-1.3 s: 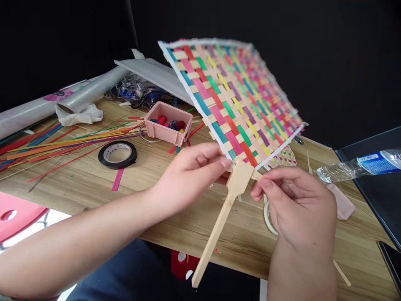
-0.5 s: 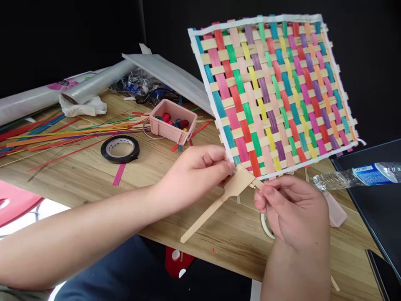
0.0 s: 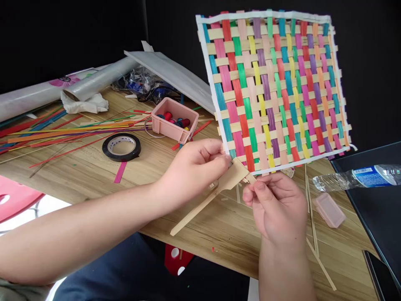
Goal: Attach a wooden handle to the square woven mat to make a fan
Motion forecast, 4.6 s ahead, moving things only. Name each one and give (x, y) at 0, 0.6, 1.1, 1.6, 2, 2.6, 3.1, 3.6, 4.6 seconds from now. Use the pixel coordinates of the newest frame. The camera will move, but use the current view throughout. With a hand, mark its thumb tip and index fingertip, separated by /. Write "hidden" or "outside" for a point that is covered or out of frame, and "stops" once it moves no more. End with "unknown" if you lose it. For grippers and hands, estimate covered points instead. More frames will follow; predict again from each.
square colorful woven fan with wooden handle: (276, 94) (283, 83) (290, 89) (295, 98) (245, 131) (231, 178) (227, 177) stops
left hand: (232, 158)/(234, 167) (233, 158)/(237, 167) (238, 162)/(247, 168) (242, 164)/(249, 168) (243, 165)/(240, 168) (209, 212)/(211, 208) (211, 224)/(213, 204) (212, 222)/(211, 202) (212, 222)/(210, 206)
right hand: (256, 180)/(259, 183) (250, 177)/(254, 181) (253, 179)/(256, 183) (258, 183)/(260, 185) (247, 178)/(250, 179) (230, 216)/(230, 219) (227, 220)/(223, 219) stops

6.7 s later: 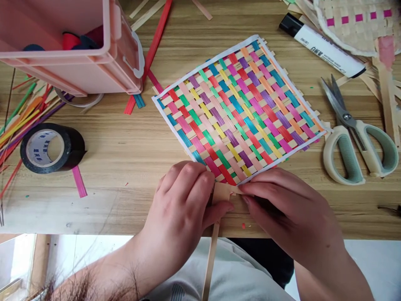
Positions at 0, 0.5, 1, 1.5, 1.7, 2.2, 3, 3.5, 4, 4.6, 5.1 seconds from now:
left hand: (227, 199)/(214, 188) (225, 198)/(214, 189) (225, 198)/(214, 196) (224, 199)/(213, 198) (225, 199)/(213, 194) (227, 200)/(213, 191) (232, 204)/(216, 188) (231, 204)/(214, 189) (213, 188)/(218, 182) (213, 194)/(218, 195) (212, 193)/(218, 193)
right hand: (248, 194)/(240, 193) (250, 198)/(241, 198) (249, 197)/(240, 197) (250, 195)/(239, 199) (251, 196)/(238, 199) (251, 193)/(238, 192) (246, 191)/(237, 194) (245, 193)/(235, 196) (258, 186)/(243, 186) (247, 193)/(242, 195) (248, 194)/(243, 198)

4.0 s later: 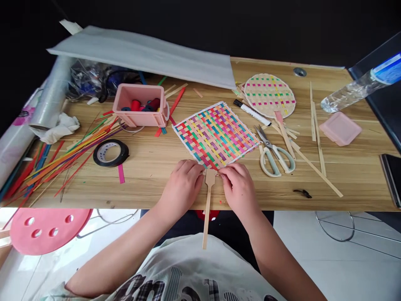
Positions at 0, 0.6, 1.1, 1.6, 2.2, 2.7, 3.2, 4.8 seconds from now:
square colorful woven fan with wooden handle: (216, 137) (214, 141) (215, 141) (215, 140) (214, 141) (213, 142) (212, 145) hidden
left hand: (202, 175)/(205, 172) (203, 180)/(205, 179) (202, 179)/(205, 178) (203, 179)/(205, 179) (201, 180)/(205, 179) (201, 182)/(205, 180) (230, 234)/(225, 231) outside/(245, 293)
right hand: (226, 174)/(218, 174) (221, 179)/(218, 179) (221, 179)/(218, 180) (222, 179)/(218, 181) (223, 181)/(220, 178) (233, 177)/(228, 174) (271, 166)/(276, 160) unknown

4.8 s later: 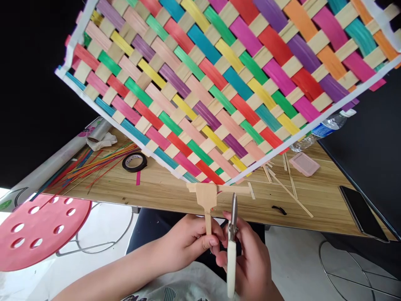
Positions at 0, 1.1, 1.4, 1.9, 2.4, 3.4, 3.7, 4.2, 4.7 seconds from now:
square colorful woven fan with wooden handle: (222, 84) (228, 97) (219, 101) (217, 111) (205, 111) (219, 99) (220, 100) (225, 104) (220, 108)
scissors with pale green and white handles: hidden (226, 224) (223, 223) (223, 220) (224, 220) (228, 211) (229, 212) (233, 213) (231, 209)
left hand: (218, 239)/(223, 249) (216, 232)/(219, 246) (216, 231)/(218, 245) (217, 230)/(221, 247) (215, 234)/(218, 248) (221, 225)/(222, 236) (224, 223)/(226, 238) (226, 224)/(228, 238) (225, 221)/(226, 234)

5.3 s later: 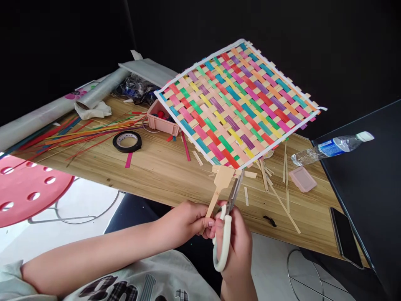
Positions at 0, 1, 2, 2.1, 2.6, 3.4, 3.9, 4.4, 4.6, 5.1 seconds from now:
square colorful woven fan with wooden handle: (237, 106) (233, 95) (224, 104) (222, 104) (209, 126) (245, 59) (312, 47) (269, 59) (270, 59) (299, 62)
scissors with pale green and white handles: (228, 211) (227, 210) (224, 206) (224, 206) (222, 206) (264, 178) stops
left hand: (220, 223)/(215, 236) (217, 219)/(214, 232) (217, 218)/(213, 234) (216, 218)/(212, 234) (216, 213)/(210, 228) (223, 170)/(211, 176) (242, 109)/(237, 117) (249, 89)/(242, 85) (250, 92)/(242, 88) (256, 96)/(253, 88)
right hand: (216, 217)/(217, 203) (214, 215)/(217, 200) (213, 211)/(215, 205) (213, 211)/(214, 206) (213, 208)/(213, 204) (246, 144)/(239, 144) (255, 126)/(243, 126) (248, 126)/(234, 132) (249, 126)/(234, 133) (262, 125)/(257, 126)

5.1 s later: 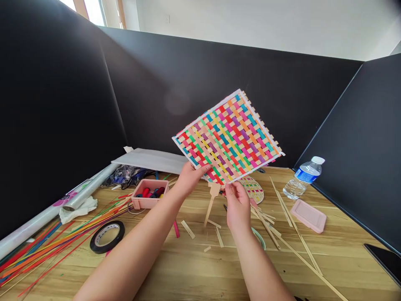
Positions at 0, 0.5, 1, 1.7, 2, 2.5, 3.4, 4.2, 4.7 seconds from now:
square colorful woven fan with wooden handle: (227, 140) (228, 138) (237, 141) (239, 142) (240, 142) (241, 142) (234, 141) (236, 145) (230, 144)
left hand: (210, 165)/(209, 158) (218, 176)/(215, 170) (222, 181)/(224, 175) (226, 183)/(227, 178) (226, 183)/(227, 179) (227, 182)/(228, 179) (223, 182)/(225, 179) stops
right hand: (226, 183)/(225, 183) (230, 181)/(231, 183) (230, 181)/(232, 180) (231, 184)/(234, 183) (231, 184)/(234, 183) (230, 185)/(234, 183) (229, 183)/(231, 181) (228, 183)/(230, 178) (230, 182)/(232, 183)

